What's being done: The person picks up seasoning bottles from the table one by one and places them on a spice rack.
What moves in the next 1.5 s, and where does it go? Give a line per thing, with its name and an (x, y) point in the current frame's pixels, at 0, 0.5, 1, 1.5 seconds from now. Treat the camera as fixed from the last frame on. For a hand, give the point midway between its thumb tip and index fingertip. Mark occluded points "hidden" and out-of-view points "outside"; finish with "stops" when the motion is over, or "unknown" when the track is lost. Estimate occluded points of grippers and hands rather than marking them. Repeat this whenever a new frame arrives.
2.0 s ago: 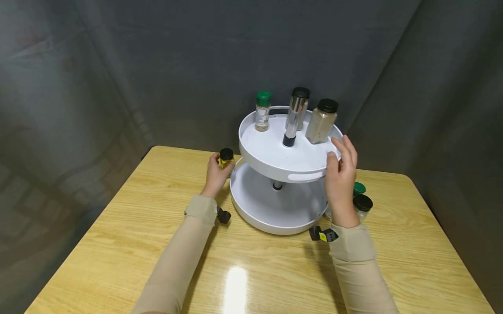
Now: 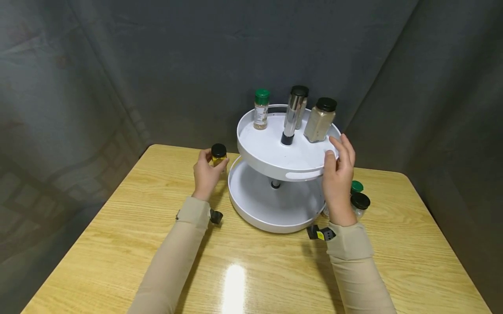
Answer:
black-lidded jar of yellow spice: (219, 157) (216, 146) (215, 135) (221, 123)
left hand: (222, 155) (219, 141) (219, 129) (224, 116)

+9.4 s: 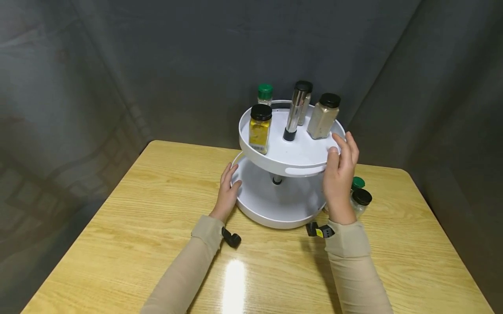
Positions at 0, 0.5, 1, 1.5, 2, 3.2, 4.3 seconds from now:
black-lidded jar of gray-green seasoning: (358, 203) (358, 203) (358, 203) (358, 203) (355, 205) (358, 204) (373, 202)
right hand: (338, 141) (346, 150) (357, 166) (373, 185) (366, 200) (358, 206) (368, 209)

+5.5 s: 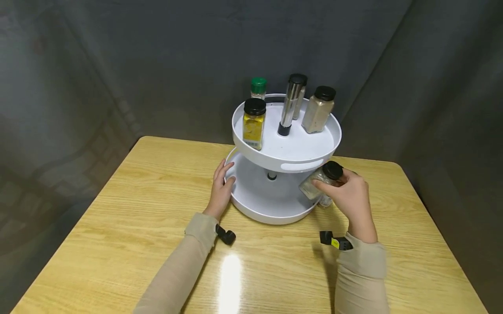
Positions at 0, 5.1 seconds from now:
black-lidded jar of gray-green seasoning: (321, 181) (302, 175)
right hand: (325, 181) (319, 152)

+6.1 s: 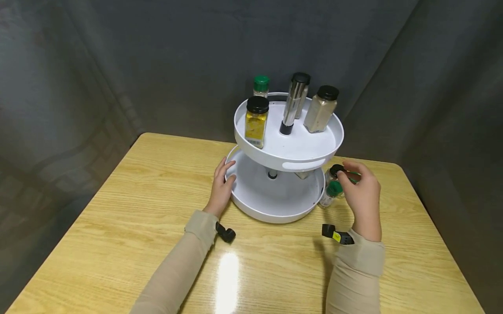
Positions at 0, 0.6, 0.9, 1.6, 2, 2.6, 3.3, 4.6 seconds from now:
small green-capped bottle with white label: (330, 194) (330, 194) (330, 193) (331, 193) (331, 193) (332, 192) (339, 185) (315, 182)
right hand: (348, 167) (342, 183) (338, 190) (335, 192) (333, 192) (337, 191) (345, 182) (320, 180)

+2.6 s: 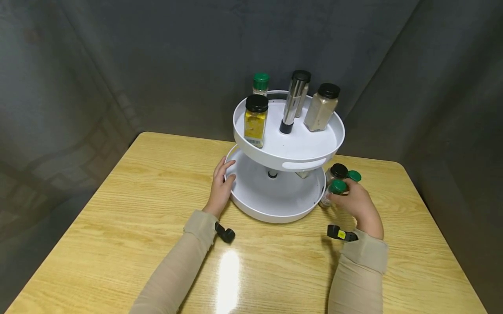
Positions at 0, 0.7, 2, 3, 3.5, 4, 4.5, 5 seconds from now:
small green-capped bottle with white label: (333, 192) (340, 184) (316, 182) (302, 187) stops
right hand: (338, 190) (346, 182) (321, 180) (306, 182) (304, 183) (304, 182) (304, 182) (315, 185)

